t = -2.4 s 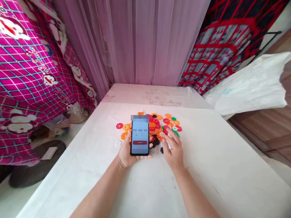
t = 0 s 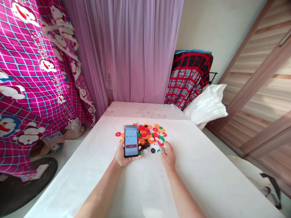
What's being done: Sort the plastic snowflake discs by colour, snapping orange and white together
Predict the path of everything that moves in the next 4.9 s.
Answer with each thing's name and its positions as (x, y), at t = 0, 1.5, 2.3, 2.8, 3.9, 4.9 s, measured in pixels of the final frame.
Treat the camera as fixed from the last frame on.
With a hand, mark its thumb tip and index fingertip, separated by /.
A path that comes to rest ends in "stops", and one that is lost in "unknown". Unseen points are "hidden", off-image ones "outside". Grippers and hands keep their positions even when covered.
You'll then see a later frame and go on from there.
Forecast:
smartphone: (131, 142) (88, 153) (84, 157) stops
left hand: (126, 138)/(137, 140) (89, 158)/(83, 153) (147, 154)/(147, 145) (143, 153)/(141, 142) (151, 153)/(144, 138) (137, 145)/(138, 138)
right hand: (162, 147)/(163, 142) (160, 148)/(159, 142) (156, 146)/(154, 142) (163, 145)/(160, 141) (154, 155)/(157, 142) (143, 141)/(144, 139)

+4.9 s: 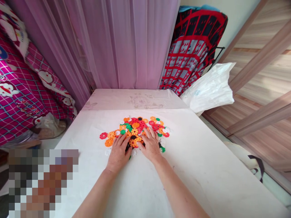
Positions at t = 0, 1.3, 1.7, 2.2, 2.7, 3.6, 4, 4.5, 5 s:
orange snowflake disc: hidden (141, 141) (141, 141) (141, 141) (142, 141) (142, 151) stops
left hand: (130, 146)/(130, 137) (133, 151)/(136, 145) (146, 157)/(145, 148) (138, 154)/(139, 146) (118, 143)/(119, 138) stops
right hand: (137, 141)/(138, 137) (150, 147)/(148, 146) (156, 147)/(152, 146) (142, 143)/(140, 136) (141, 142)/(141, 137) (142, 152)/(142, 147) (141, 154)/(141, 148) stops

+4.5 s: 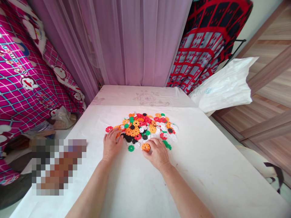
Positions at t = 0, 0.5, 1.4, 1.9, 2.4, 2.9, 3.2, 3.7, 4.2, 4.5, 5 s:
orange snowflake disc: (152, 129) (152, 129) (152, 129) (152, 129) (152, 129) (152, 131) (146, 145) stops
right hand: (144, 148)/(145, 145) (144, 148)/(146, 145) (152, 133)/(147, 128) (152, 133)/(151, 127) (150, 132)/(150, 128) (151, 132)/(151, 129) (146, 146)/(145, 142) (146, 149)/(144, 143) (146, 149)/(143, 143) (144, 150)/(141, 145) (150, 136)/(147, 132)

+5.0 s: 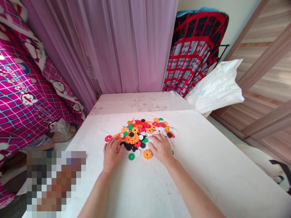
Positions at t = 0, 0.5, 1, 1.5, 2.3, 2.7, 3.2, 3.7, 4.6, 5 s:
orange snowflake disc: (150, 130) (150, 130) (148, 152) (147, 153) (147, 155) (147, 155) hidden hidden hidden hidden
orange snowflake disc: hidden hidden (135, 138) (135, 138) (135, 139) (139, 138) (149, 152) (148, 154) (148, 155) hidden
orange snowflake disc: hidden hidden hidden hidden hidden hidden (136, 137) (136, 137) (142, 140) (148, 153)
left hand: (121, 144)/(122, 140) (121, 144)/(122, 140) (121, 144)/(123, 140) (125, 146)/(126, 140) (129, 149)/(130, 141) (129, 148)/(130, 141) (129, 149)/(129, 140) (129, 149)/(129, 141) (124, 145)/(124, 140) (124, 144)/(125, 140)
right hand: (150, 142)/(147, 139) (149, 133)/(148, 127) (151, 156)/(146, 149) (149, 154)/(146, 150) (133, 143)/(132, 140) (139, 141)/(138, 135) (151, 155)/(150, 148) (150, 156)/(148, 150) (142, 144)/(141, 134) (151, 157)/(148, 147)

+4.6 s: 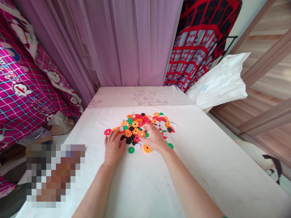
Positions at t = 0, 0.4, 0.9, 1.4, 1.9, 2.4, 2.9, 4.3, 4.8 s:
orange snowflake disc: (142, 134) (148, 147) (147, 147) (147, 147) (146, 148) (146, 148) (146, 148) hidden hidden
orange snowflake disc: hidden hidden hidden hidden hidden (154, 121) (152, 141) (146, 147) (146, 148)
right hand: (142, 138)/(141, 128) (151, 151)/(147, 140) (154, 154)/(152, 146) (153, 152)/(151, 146) (153, 141)/(152, 139) (154, 123)/(153, 120) (152, 145)/(151, 138) (148, 151)/(145, 146) (160, 131)/(159, 125)

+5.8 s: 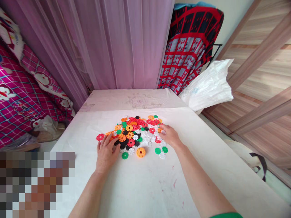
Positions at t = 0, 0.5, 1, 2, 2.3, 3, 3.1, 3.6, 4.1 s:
orange snowflake disc: (160, 130) (148, 140) (141, 151) (141, 152) (141, 152) (141, 152) (141, 152) hidden hidden
orange snowflake disc: hidden (161, 133) (161, 133) (162, 132) (161, 131) (161, 131) (161, 131) (144, 149) (142, 151)
right hand: (161, 133)/(158, 127) (150, 143)/(147, 132) (145, 155)/(138, 143) (163, 134)/(161, 132) (161, 133)/(161, 129) (161, 134)/(161, 129) (160, 133)/(160, 128) (145, 153)/(143, 142) (143, 154)/(139, 144)

